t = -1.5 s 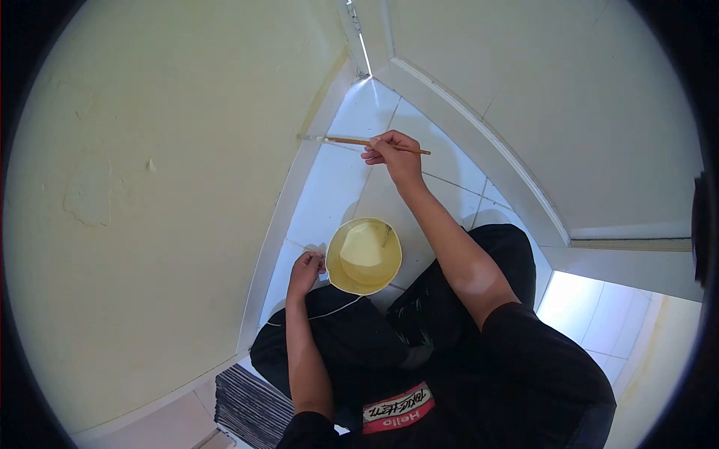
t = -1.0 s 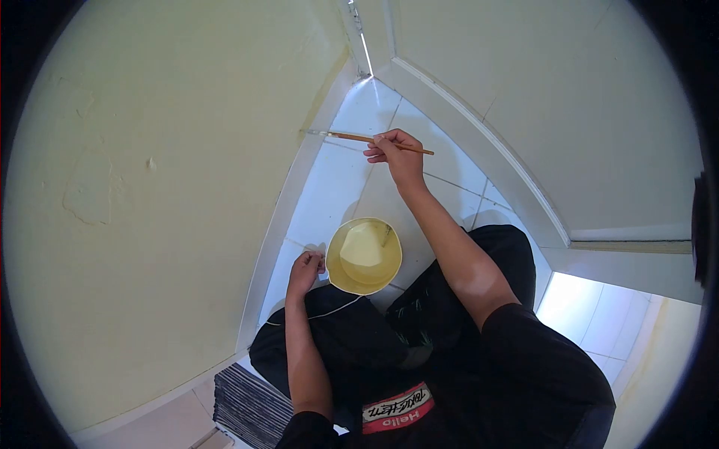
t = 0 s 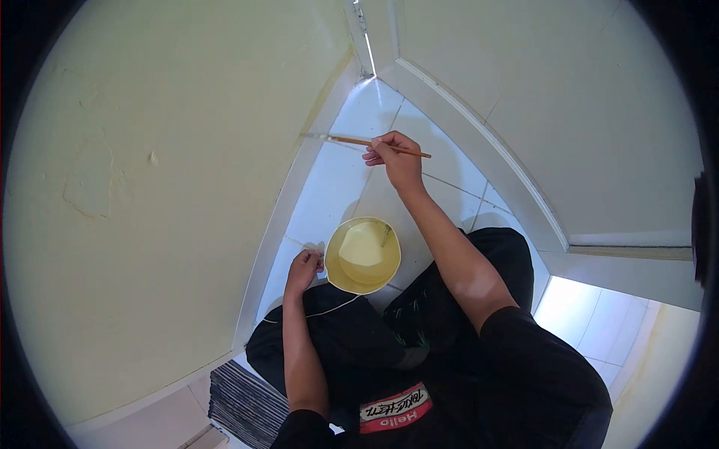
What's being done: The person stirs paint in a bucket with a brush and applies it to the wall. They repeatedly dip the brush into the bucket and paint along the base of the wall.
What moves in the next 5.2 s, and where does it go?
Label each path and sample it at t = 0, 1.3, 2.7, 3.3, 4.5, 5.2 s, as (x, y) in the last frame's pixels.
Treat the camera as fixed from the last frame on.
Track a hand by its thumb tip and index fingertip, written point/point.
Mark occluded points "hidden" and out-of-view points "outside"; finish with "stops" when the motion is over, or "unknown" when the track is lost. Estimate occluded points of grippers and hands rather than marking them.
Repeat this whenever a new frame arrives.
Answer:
long wooden-handled paintbrush: (365, 143) (364, 144) (358, 150) (361, 145) (343, 173) (350, 203)
left hand: (318, 250)/(322, 256) (318, 251)/(322, 258) (318, 251)/(322, 259) (318, 251)/(322, 259) (320, 258)/(321, 267) (323, 268)/(320, 273)
right hand: (374, 140)/(373, 144) (372, 142)/(371, 147) (364, 148)/(363, 152) (365, 148)/(363, 148) (351, 181)/(349, 178) (363, 199)/(360, 196)

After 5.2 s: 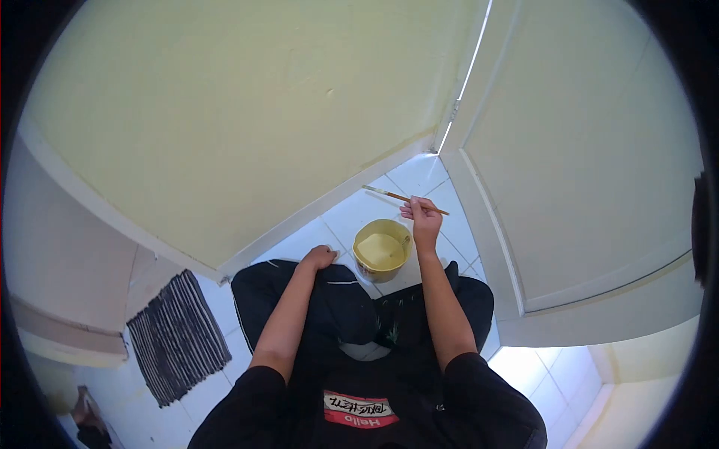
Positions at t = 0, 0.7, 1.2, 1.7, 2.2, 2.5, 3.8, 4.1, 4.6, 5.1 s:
long wooden-handled paintbrush: (404, 199) (409, 251) stops
right hand: (414, 199)/(411, 199) (420, 248)/(417, 249) (413, 248)/(412, 250) (414, 248)/(412, 250) (417, 248)/(415, 251) (417, 248)/(414, 251) (423, 243)/(425, 254) (422, 242)/(425, 252) stops

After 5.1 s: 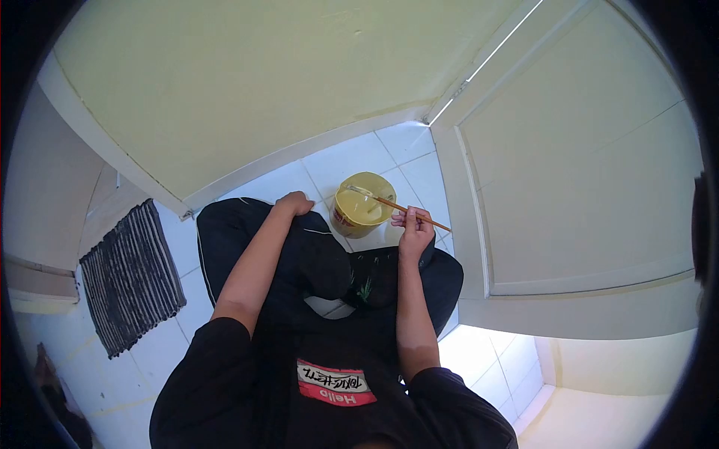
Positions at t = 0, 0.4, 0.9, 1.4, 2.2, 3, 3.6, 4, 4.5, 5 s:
long wooden-handled paintbrush: (399, 208) (409, 211) (412, 170) (399, 152) (394, 148) (395, 148) (391, 150) (392, 149) (396, 148) (378, 153)
left hand: (314, 202)/(301, 204) (313, 205)/(303, 202) (314, 205)/(305, 203) (323, 191)/(312, 197) stops
right hand: (412, 208)/(409, 209) (431, 215)/(426, 215) (427, 178)/(423, 176) (410, 159)/(408, 158) (403, 155)/(400, 153) (403, 154)/(400, 152) (402, 155)/(399, 153) (402, 154)/(398, 153) (404, 154)/(401, 152) (390, 157)/(386, 155)

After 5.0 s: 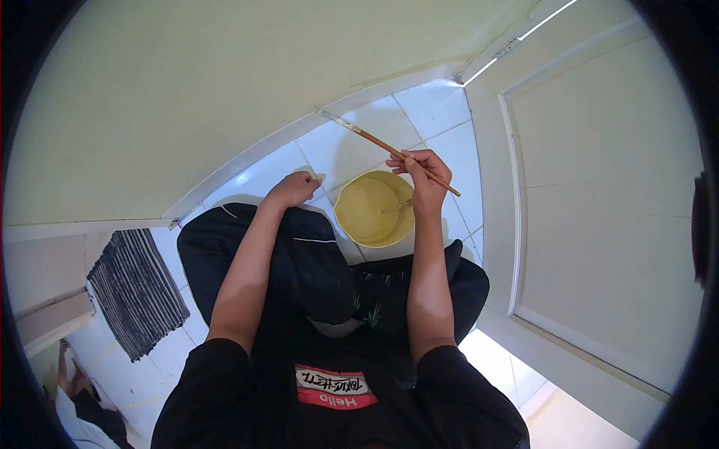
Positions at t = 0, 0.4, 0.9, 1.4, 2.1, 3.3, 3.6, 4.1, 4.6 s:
long wooden-handled paintbrush: (392, 150) (392, 145) (411, 139) (400, 145) (424, 139) (442, 137) (464, 140) (480, 129) (469, 116)
right hand: (409, 157)/(404, 153) (410, 153)/(404, 150) (427, 149)/(420, 145) (416, 153)/(410, 150) (435, 147)/(429, 143) (457, 148)/(448, 142) (478, 158)/(473, 152) (489, 142)/(485, 141) (483, 129)/(477, 129)

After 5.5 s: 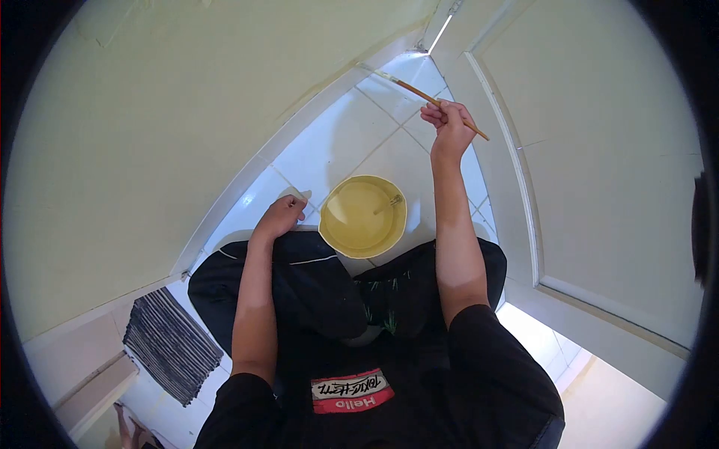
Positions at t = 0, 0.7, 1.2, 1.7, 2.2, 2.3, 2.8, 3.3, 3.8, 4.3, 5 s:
long wooden-handled paintbrush: (426, 97) (425, 95) (425, 97) (427, 94) (419, 101) (425, 95) (429, 108) (415, 115) (409, 124) (419, 117) (393, 129)
left hand: (305, 200)/(302, 210) (304, 201)/(301, 208) (304, 200)/(301, 210) (305, 199)/(301, 210) (305, 199)/(301, 210) (304, 199)/(300, 210) (306, 199)/(301, 210) (301, 216)/(292, 221) stops
right hand: (447, 102)/(441, 102) (445, 102)/(439, 102) (447, 102)/(441, 101) (449, 102)/(443, 101) (445, 103)/(439, 104) (446, 103)/(440, 104) (445, 113)/(440, 114) (421, 122)/(416, 119) (410, 126)/(405, 128) (423, 120)/(417, 121) (404, 130)/(399, 129)

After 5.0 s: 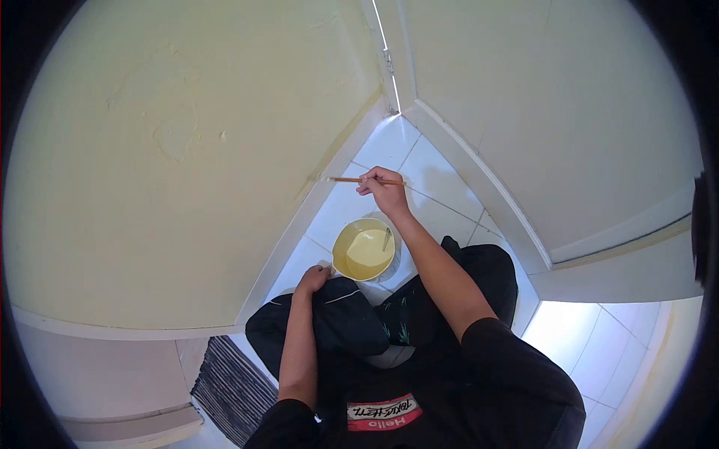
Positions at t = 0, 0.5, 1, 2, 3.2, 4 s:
long wooden-handled paintbrush: (358, 181) (357, 183) (356, 180) (396, 237) (381, 247) (389, 239)
left hand: (330, 266)/(326, 275) (330, 266)/(327, 276) (329, 271)/(322, 278) (331, 275)/(326, 275) (326, 280)/(324, 277) (326, 280)/(322, 277)
right hand: (365, 178)/(363, 179) (364, 180)/(360, 181) (365, 175)/(363, 178) (420, 217)/(413, 227) (391, 232)/(389, 238) (407, 222)/(405, 232)

